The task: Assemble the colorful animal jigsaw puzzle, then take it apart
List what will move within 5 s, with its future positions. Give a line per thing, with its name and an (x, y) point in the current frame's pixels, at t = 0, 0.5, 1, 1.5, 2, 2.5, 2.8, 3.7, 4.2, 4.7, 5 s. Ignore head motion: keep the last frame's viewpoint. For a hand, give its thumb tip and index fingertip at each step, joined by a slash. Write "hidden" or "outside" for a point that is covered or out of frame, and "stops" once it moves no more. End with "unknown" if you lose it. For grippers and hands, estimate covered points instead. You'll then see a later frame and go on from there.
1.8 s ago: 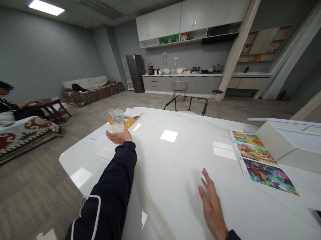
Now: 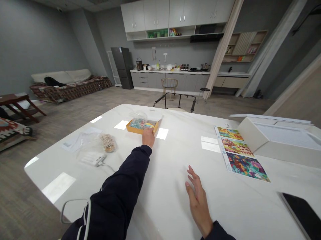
yellow puzzle box: (144, 127) (168, 143) (168, 151) (172, 147) (167, 148) (158, 142) (135, 132) (121, 131) (123, 133) stops
crinkled clear plastic bag: (140, 121) (163, 135) (166, 141) (169, 131) (222, 164) (222, 178) (222, 176) (219, 174) (203, 176) (200, 186) (212, 186)
pile of teal-backed puzzle pieces: (139, 124) (161, 138) (165, 144) (167, 135) (215, 166) (216, 182) (215, 181) (211, 179) (191, 178) (186, 179) (201, 179)
left hand: (152, 133)/(154, 130) (179, 156)/(183, 153) (179, 157)/(180, 154) (160, 127)/(161, 126) (207, 154)/(206, 150) (175, 149)/(178, 141) (149, 136)/(151, 129) (145, 133)/(146, 128) (191, 178)/(189, 171) (183, 165)/(182, 175) (204, 158)/(197, 170)
right hand: (187, 182)/(189, 169) (191, 181)/(192, 167) (190, 160)/(190, 151) (184, 160)/(185, 150) (207, 165)/(218, 156) (221, 179)/(224, 178) (219, 178)/(222, 177) (217, 178)/(219, 175) (214, 187)/(208, 174) (215, 178)/(205, 174) (215, 178)/(202, 173)

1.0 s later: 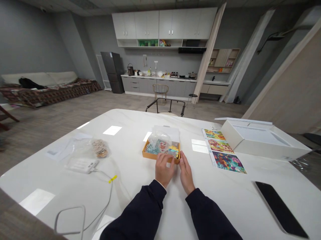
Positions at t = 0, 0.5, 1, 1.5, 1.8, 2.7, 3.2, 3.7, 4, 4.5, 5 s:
yellow puzzle box: (162, 151) (165, 148) (161, 148) (152, 144) (128, 136) (116, 135) (119, 137) stops
crinkled clear plastic bag: (160, 142) (162, 133) (204, 156) (207, 170) (207, 169) (205, 168) (192, 169) (190, 178) (199, 176) (203, 172) (195, 165)
pile of teal-backed puzzle pieces: (159, 146) (160, 137) (202, 161) (204, 177) (203, 175) (200, 174) (183, 174) (179, 176) (192, 174) (199, 179) (192, 183)
left hand: (171, 156)/(172, 154) (154, 130)/(155, 129) (194, 151)/(194, 148) (168, 150)/(170, 143) (143, 139)/(145, 133) (139, 136)/(140, 132) (182, 174)/(181, 168) (176, 164)/(174, 173) (193, 155)/(187, 166) (198, 149)/(192, 153) (190, 143)/(184, 147)
right hand: (181, 158)/(181, 151) (176, 159)/(177, 150) (196, 161)/(204, 153) (207, 172)/(210, 173) (206, 172)/(209, 172) (204, 172)/(206, 170) (202, 179)/(197, 170) (202, 172)/(194, 170) (203, 172)/(192, 170) (207, 172)/(198, 168) (201, 178)/(199, 172)

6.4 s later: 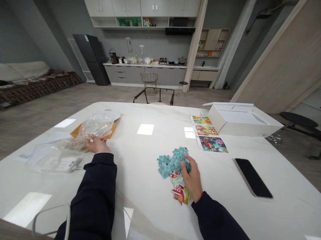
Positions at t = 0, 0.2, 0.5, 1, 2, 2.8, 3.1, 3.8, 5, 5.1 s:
pile of teal-backed puzzle pieces: (174, 165) (174, 164) (178, 170) (178, 161) (178, 157) stops
yellow puzzle piece: hidden hidden hidden hidden (166, 159) (149, 157) stops
orange and teal puzzle piece: hidden hidden hidden hidden (192, 159) (202, 165) stops
red-brown puzzle piece: hidden hidden hidden hidden hidden hidden hidden (196, 156) (167, 197) (167, 197)
red barn puzzle section: (181, 193) (181, 193) (181, 193) (181, 193) (181, 193) (181, 193) (181, 193) (181, 193) (181, 193) (182, 179)
left hand: (90, 136)/(91, 134) (111, 136)/(106, 135) (169, 174)/(168, 156) (170, 167)/(170, 151) (162, 157)/(164, 151) (148, 151)/(148, 151) (163, 165)/(161, 156) (159, 176)/(160, 168) (169, 163)/(171, 160) (170, 163)/(172, 159)
right hand: (183, 162)/(184, 156) (184, 162)/(185, 155) (183, 173)/(190, 158) (171, 175)/(177, 156) (199, 156)/(191, 149) (200, 162)/(202, 159) (191, 163)/(191, 155) (199, 155)/(196, 153) (185, 174)/(187, 167) (178, 177)/(179, 166)

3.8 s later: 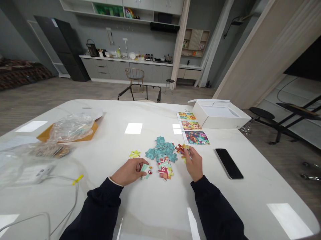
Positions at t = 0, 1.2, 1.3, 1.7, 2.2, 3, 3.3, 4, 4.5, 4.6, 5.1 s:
red-brown puzzle piece: (181, 149) (154, 192) stops
red barn puzzle section: (165, 172) (165, 172) (165, 172) (165, 172) (177, 171) (177, 187) (177, 194) stops
red barn-window puzzle piece: hidden hidden hidden hidden hidden (165, 165) (166, 167) (163, 171) (164, 176) stops
mint green puzzle piece: hidden hidden hidden hidden hidden hidden hidden hidden (141, 170) (139, 171) (128, 176)
left hand: (147, 173)/(148, 165) (157, 159)/(159, 156) (158, 159)/(159, 155) (160, 160)/(159, 158) (167, 182)/(169, 168) (166, 188)/(172, 187) (166, 185)/(170, 185) (157, 161)/(156, 158) (150, 164)/(148, 161) (148, 162)/(145, 160) (119, 185)/(126, 182)
right hand: (184, 149)/(182, 147) (173, 168)/(174, 161) (166, 172)/(166, 161) (167, 182)/(164, 167) (180, 176)/(179, 169) (176, 175)/(178, 172) (167, 174)/(165, 169) (165, 176)/(163, 170) (162, 180)/(160, 175) (162, 178)/(160, 174) (166, 170)/(160, 164)

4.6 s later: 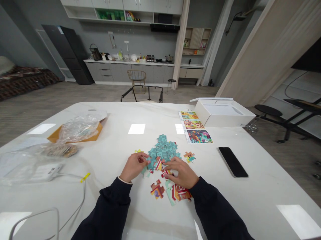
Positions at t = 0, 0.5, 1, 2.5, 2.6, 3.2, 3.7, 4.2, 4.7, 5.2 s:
mint green puzzle piece: (142, 169) (132, 174) (131, 174) (131, 174) hidden hidden hidden hidden hidden hidden
left hand: (151, 160)/(149, 159) (124, 182)/(130, 179) (157, 177)/(163, 169) (140, 155)/(141, 155) (145, 155)/(148, 152) (159, 152)/(161, 151) (159, 168)/(156, 165) (160, 161)/(165, 156) (158, 151)/(160, 150) (155, 159)/(157, 154)
right hand: (165, 176)/(163, 172) (168, 168)/(163, 163) (173, 163)/(169, 157) (177, 156)/(176, 152) (174, 158)/(172, 152) (165, 158)/(166, 147) (172, 173)/(174, 169) (168, 162)/(167, 156) (167, 160)/(166, 155) (165, 164)/(163, 155)

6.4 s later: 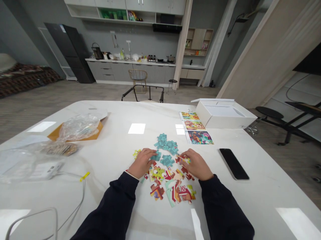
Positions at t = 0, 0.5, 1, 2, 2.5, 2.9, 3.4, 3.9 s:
left hand: (153, 160)/(158, 155) (158, 160)/(160, 161) (153, 160)/(157, 155) (156, 150)/(159, 144) (159, 144)/(160, 143) (148, 148)/(150, 149) (146, 151)/(146, 147) (165, 151)/(168, 145)
right hand: (180, 161)/(180, 158) (171, 158)/(168, 156) (183, 157)/(182, 156) (171, 156)/(168, 156) (175, 154)/(174, 146) (175, 148)/(172, 145) (183, 151)/(183, 151) (172, 151)/(168, 142)

